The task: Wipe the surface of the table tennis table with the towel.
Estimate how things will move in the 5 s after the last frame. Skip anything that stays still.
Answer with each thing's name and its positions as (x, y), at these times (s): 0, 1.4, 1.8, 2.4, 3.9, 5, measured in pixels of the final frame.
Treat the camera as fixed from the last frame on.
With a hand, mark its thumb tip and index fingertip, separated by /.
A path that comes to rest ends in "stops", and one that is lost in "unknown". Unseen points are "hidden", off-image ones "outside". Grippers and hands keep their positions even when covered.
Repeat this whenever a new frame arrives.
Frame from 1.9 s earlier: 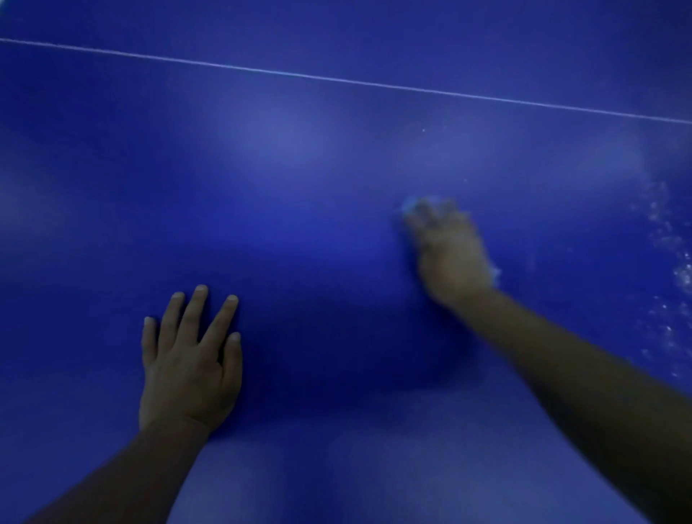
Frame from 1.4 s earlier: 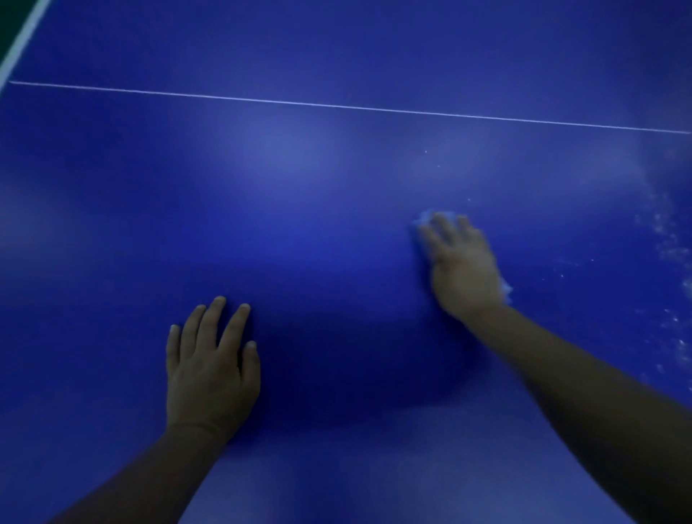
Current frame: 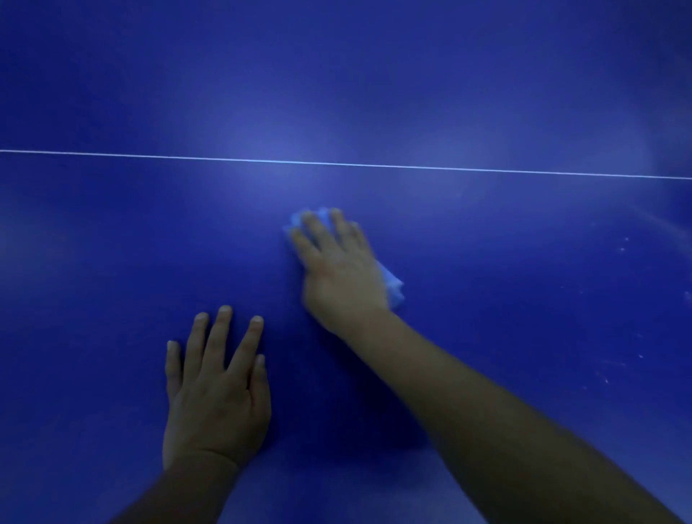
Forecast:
light blue towel: (342, 257) (552, 198) (557, 287) (597, 379) outside outside
left hand: (257, 359)/(250, 320) (258, 357)/(250, 319) (258, 357)/(248, 316) (341, 500)/(319, 435) outside outside/(393, 517)
right hand: (320, 267)/(302, 230) (539, 196)/(528, 172) (540, 302)/(516, 273) (566, 390)/(539, 351) outside outside

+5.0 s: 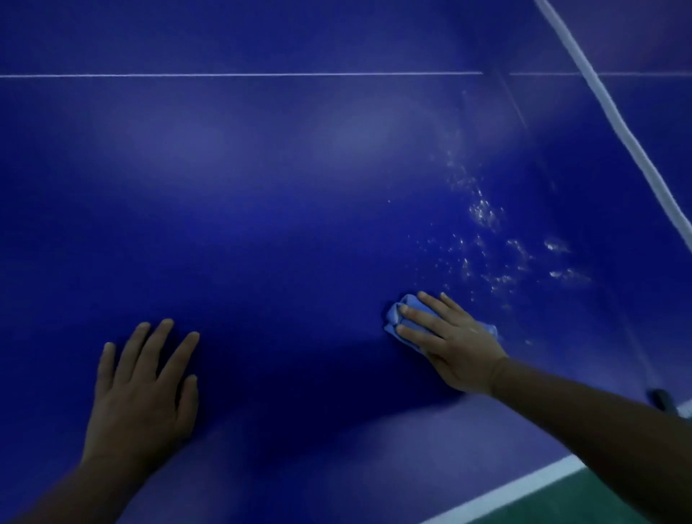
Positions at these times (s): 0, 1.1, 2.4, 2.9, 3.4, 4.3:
light blue towel: (432, 326) (410, 114) (396, 76) (406, 106) (444, 192) (516, 397)
left hand: (191, 378)/(186, 339) (305, 244)/(282, 219) (306, 240)/(282, 220) (306, 238)/(281, 218) (311, 234)/(283, 213) (357, 316)/(345, 281)
right hand: (422, 341)/(398, 320) (393, 108)/(387, 86) (385, 73)/(373, 63) (397, 109)/(379, 96) (434, 205)/(412, 193) (500, 401)/(484, 367)

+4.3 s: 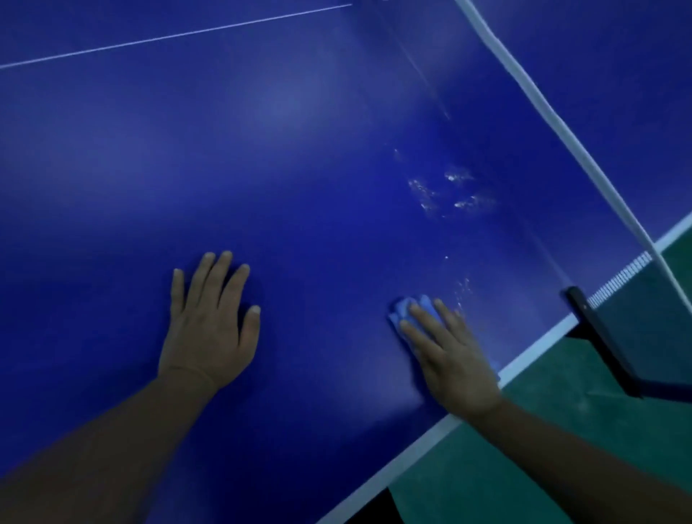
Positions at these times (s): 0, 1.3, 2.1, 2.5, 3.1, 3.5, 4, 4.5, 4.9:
light blue towel: (438, 340) (388, 318) (458, 305) (438, 339) (491, 357) (403, 386) (409, 367) (343, 409) (484, 308)
left hand: (252, 306)/(238, 271) (255, 304)/(244, 272) (256, 302)/(241, 269) (254, 303)/(241, 268) (253, 300)/(239, 262) (214, 348)/(193, 306) (198, 364)/(182, 323) stops
right hand: (424, 348)/(405, 319) (378, 325)/(377, 279) (445, 298)/(440, 266) (436, 352)/(409, 327) (492, 325)/(492, 310) (377, 399)/(374, 370) (359, 380)/(361, 343) (295, 439)/(289, 399) (447, 283)/(458, 258)

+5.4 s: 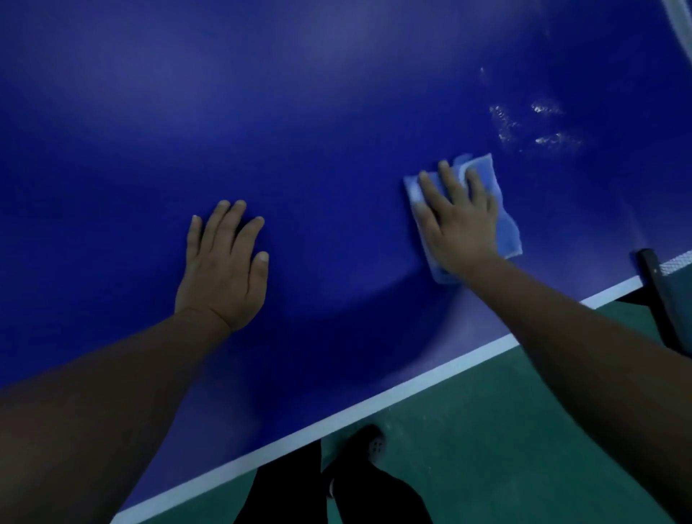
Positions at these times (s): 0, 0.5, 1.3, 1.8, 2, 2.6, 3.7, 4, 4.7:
light blue towel: (463, 218) (392, 246) (394, 324) (494, 308) (565, 281) (484, 214) outside outside outside
left hand: (260, 249)/(254, 221) (226, 319)/(208, 281) (317, 378)/(300, 341) (382, 360)/(361, 321) (381, 359)/(361, 320) (389, 241)/(372, 210) (358, 56)/(334, 43) (358, 60)/(335, 45) (356, 53)/(333, 40)
right hand: (424, 200)/(428, 173) (344, 255)/(333, 220) (349, 338)/(343, 300) (454, 303)/(451, 268) (524, 276)/(516, 241) (442, 217)/(429, 187) outside outside outside

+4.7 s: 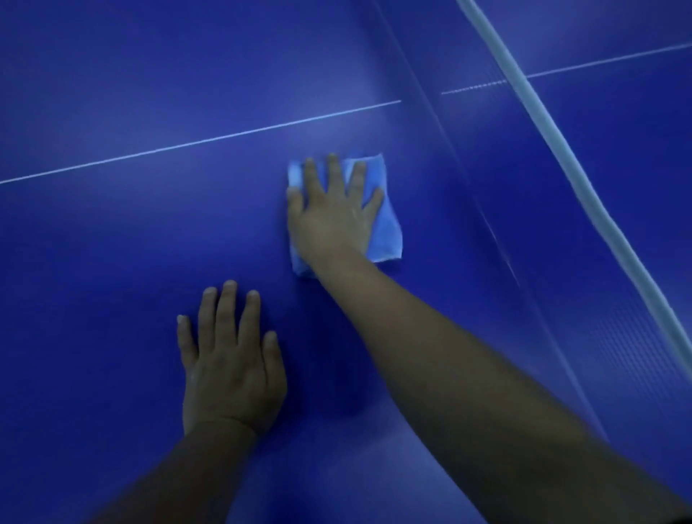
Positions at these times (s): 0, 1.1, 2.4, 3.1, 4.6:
light blue towel: (344, 214) (501, 512) outside outside outside
left hand: (266, 334)/(246, 297) (361, 462)/(348, 390) (396, 513)/(382, 443) (398, 514)/(385, 442) (399, 516)/(388, 447)
right hand: (298, 192)/(314, 164) (463, 475)/(478, 432) (573, 513)/(586, 487) outside outside/(559, 503)

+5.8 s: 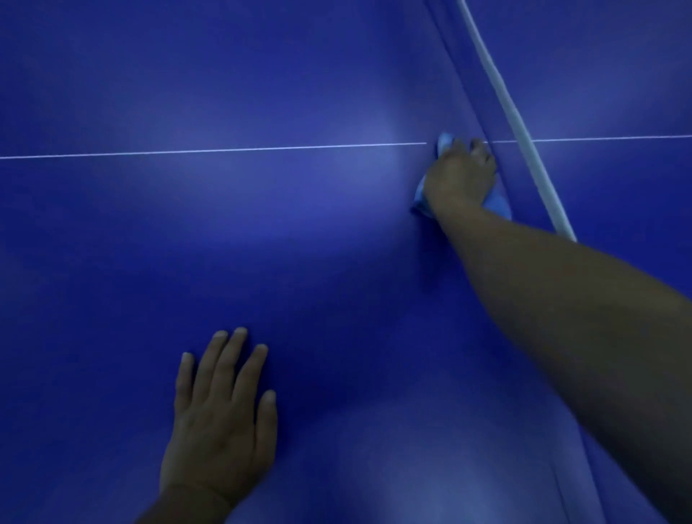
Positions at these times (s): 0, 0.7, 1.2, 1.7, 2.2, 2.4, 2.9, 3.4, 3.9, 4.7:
light blue towel: (461, 188) (392, 230) (410, 380) (421, 396) (428, 184) (475, 252) outside outside outside outside
left hand: (269, 393)/(257, 353) (262, 388)/(257, 348) (257, 400)/(252, 349) (277, 407)/(269, 358) (278, 402)/(274, 355) (278, 403)/(273, 357) (263, 430)/(271, 378) outside/(235, 512) outside/(232, 515) outside
right hand: (452, 160)/(456, 150) (352, 205)/(347, 187) (364, 371)/(357, 341) (376, 372)/(377, 344) (403, 152)/(408, 144) (458, 215)/(467, 202) outside outside outside outside

